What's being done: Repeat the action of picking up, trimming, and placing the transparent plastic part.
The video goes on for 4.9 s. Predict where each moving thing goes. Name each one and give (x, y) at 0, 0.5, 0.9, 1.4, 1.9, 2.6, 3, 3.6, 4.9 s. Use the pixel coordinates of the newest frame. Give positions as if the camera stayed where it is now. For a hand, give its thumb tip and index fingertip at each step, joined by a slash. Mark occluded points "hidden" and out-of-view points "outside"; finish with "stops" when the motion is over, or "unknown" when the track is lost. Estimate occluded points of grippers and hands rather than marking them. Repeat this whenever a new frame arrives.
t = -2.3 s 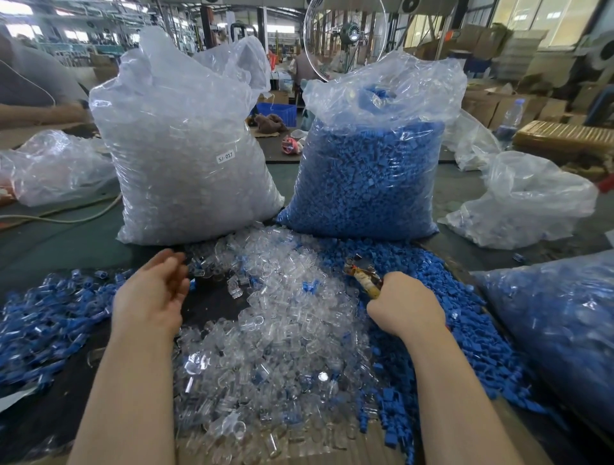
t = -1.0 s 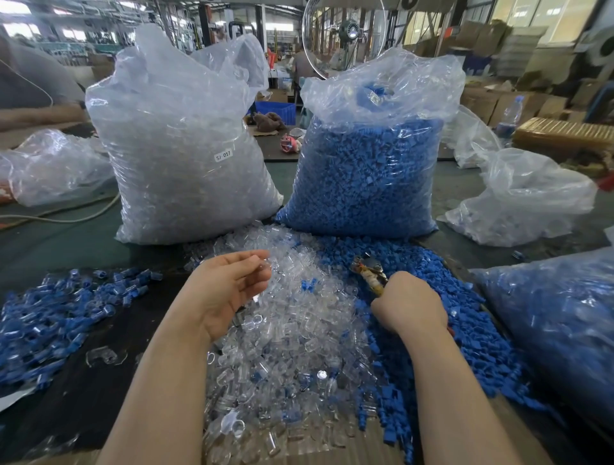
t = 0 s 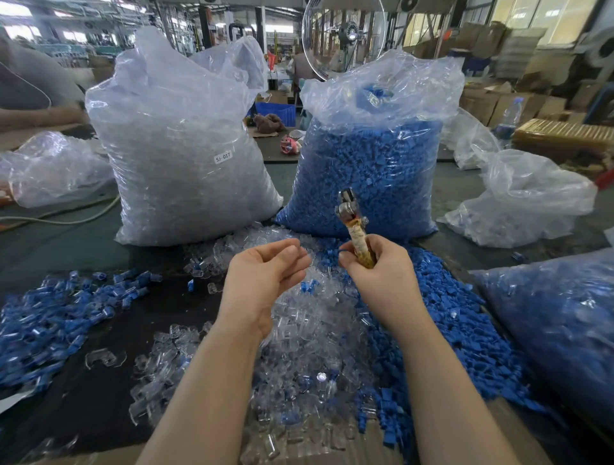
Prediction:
metal pliers with taped handles: (356, 230) (344, 224) (343, 224) (339, 231) (332, 255) (330, 257) (359, 256) (372, 274) (372, 273)
small clear and blue plastic part: (303, 248) (317, 246) (325, 246) (320, 247) (303, 234) (302, 236) hidden hidden hidden
left hand: (294, 249)/(298, 244) (313, 248)/(311, 244) (323, 250)/(324, 246) (313, 248)/(313, 248) (298, 238)/(300, 237) (298, 241)/(300, 240) unknown
right hand: (341, 252)/(342, 254) (328, 246)/(337, 254) (329, 247)/(341, 256) (326, 261)/(323, 260) (325, 291)/(323, 280) (334, 291)/(330, 291) (365, 281)/(370, 282) (382, 298)/(391, 298) (381, 298)/(388, 297)

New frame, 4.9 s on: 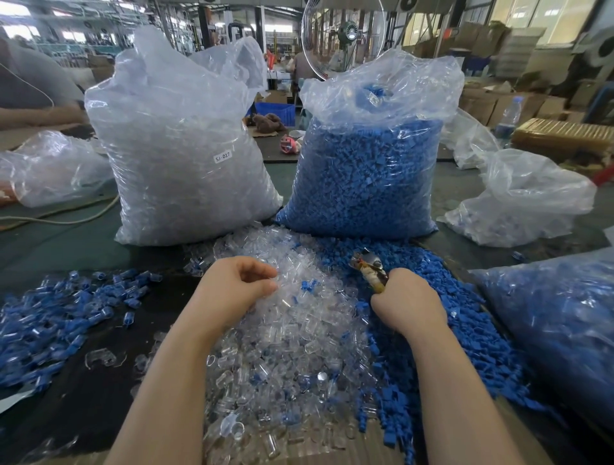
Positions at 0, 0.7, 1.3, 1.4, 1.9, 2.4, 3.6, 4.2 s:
metal pliers with taped handles: (371, 272) (348, 245) (349, 242) (348, 241) (350, 240) (354, 241) (346, 250) (337, 252)
left hand: (277, 284)/(278, 276) (341, 289)/(346, 272) (343, 286)/(339, 275) (341, 284)/(334, 274) (329, 271)/(320, 266) (317, 292)/(305, 274) (308, 260)/(312, 260) (298, 250)/(311, 250)
right hand: (381, 297)/(388, 297) (331, 274)/(336, 267) (324, 268)/(336, 268) (323, 267)/(330, 269) (328, 265)/(326, 270) (338, 262)/(338, 269) (338, 275)/(342, 279) (329, 278)/(337, 285)

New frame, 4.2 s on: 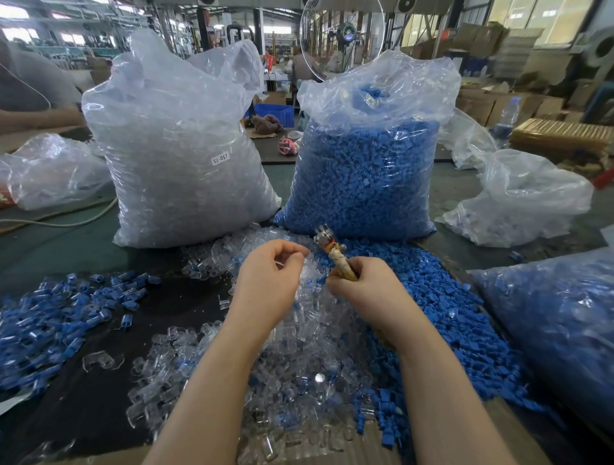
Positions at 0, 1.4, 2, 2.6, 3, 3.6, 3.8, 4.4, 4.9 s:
metal pliers with taped handles: (336, 254) (345, 235) (340, 226) (340, 224) (338, 224) (332, 250) (326, 256) (324, 259) (327, 261)
small clear and blue plastic part: (306, 255) (291, 248) (304, 242) (317, 240) (316, 240) (302, 237) (298, 236) (298, 239) hidden
left hand: (297, 252)/(310, 252) (297, 255)/(287, 242) (305, 248)/(299, 239) (317, 246)/(314, 238) (317, 247)/(317, 238) (300, 243)/(299, 240) (295, 242)/(295, 239) (296, 244)/(296, 241) (258, 241)/(258, 238)
right hand: (328, 280)/(336, 287) (328, 257)/(334, 263) (320, 247)/(328, 255) (322, 244)/(330, 249) (321, 246)/(323, 248) (323, 276)/(321, 269) (320, 285)/(316, 276) (330, 291)/(317, 284) (333, 286)/(328, 282)

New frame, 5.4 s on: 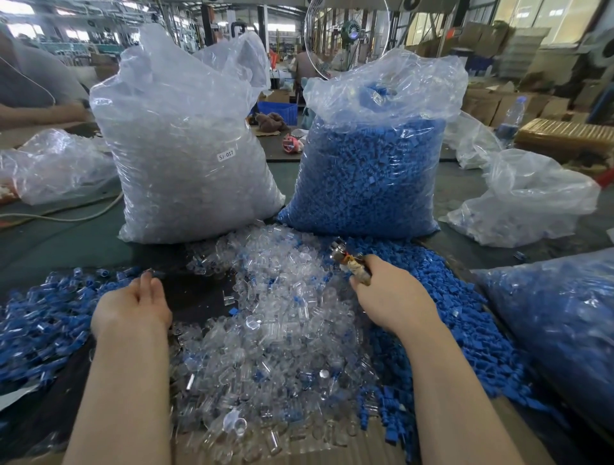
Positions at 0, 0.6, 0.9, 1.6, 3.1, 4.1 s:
metal pliers with taped handles: (352, 263) (363, 270) (365, 274) (370, 274) (350, 223) (336, 248)
small clear and blue plastic part: hidden hidden (241, 286) (302, 257) (326, 240) (305, 231)
left hand: (148, 289)/(173, 284) (225, 301)/(236, 288) (243, 282)/(239, 287) (302, 263)/(297, 257) (325, 245)/(323, 234) (300, 236)/(300, 230)
right hand: (352, 270)/(357, 272) (374, 292)/(379, 291) (377, 295)/(382, 292) (382, 296)/(388, 298) (327, 244)/(327, 238) (329, 276)/(320, 268)

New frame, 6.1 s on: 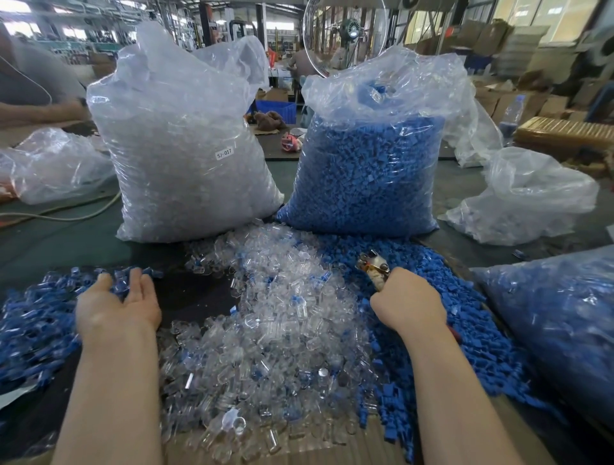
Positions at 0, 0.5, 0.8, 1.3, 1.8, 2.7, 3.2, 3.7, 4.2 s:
metal pliers with taped handles: (375, 270) (369, 272) (366, 272) (369, 264) (367, 266) (348, 229) (354, 223) (353, 224) (343, 224)
small clear and blue plastic part: hidden hidden hidden (266, 275) (298, 255) (323, 247) (320, 244) (323, 236) (318, 236)
left hand: (116, 276)/(120, 281) (244, 293)/(243, 272) (257, 296)/(255, 285) (269, 275)/(266, 273) (295, 265)/(296, 257) (324, 249)/(325, 245) (315, 243)/(315, 241) (320, 243)/(319, 239) (322, 238)/(318, 235)
right hand: (382, 296)/(390, 294) (379, 294)/(381, 285) (378, 295)/(380, 289) (376, 285)/(381, 281) (372, 286)/(378, 287) (325, 249)/(326, 248) (326, 242)/(331, 244) (327, 237)/(334, 241) (325, 245)/(323, 243)

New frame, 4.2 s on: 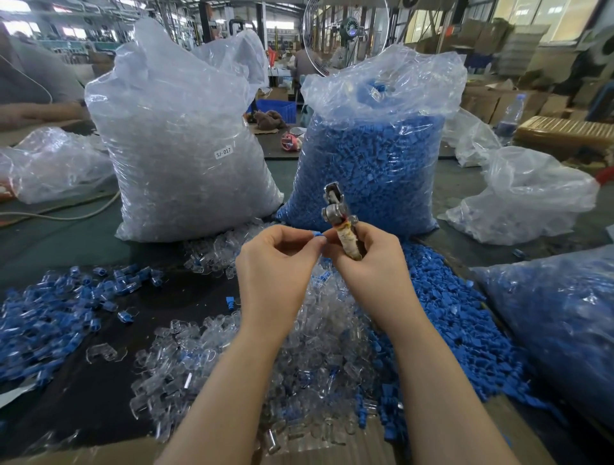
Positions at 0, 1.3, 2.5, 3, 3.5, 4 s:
metal pliers with taped handles: (342, 223) (337, 251) (368, 263) (363, 273) (366, 269) (367, 234)
small clear plastic part: hidden hidden hidden hidden (242, 261) (290, 239)
left hand: (322, 237)/(318, 234) (310, 238)/(312, 235) (131, 260)/(125, 264) (233, 298)/(242, 279) (247, 263)/(252, 257) (286, 250)/(288, 232)
right hand: (325, 244)/(323, 242) (340, 281)/(327, 274) (373, 280)/(376, 282) (373, 295)/(378, 294) (373, 286)/(378, 289) (351, 250)/(350, 249)

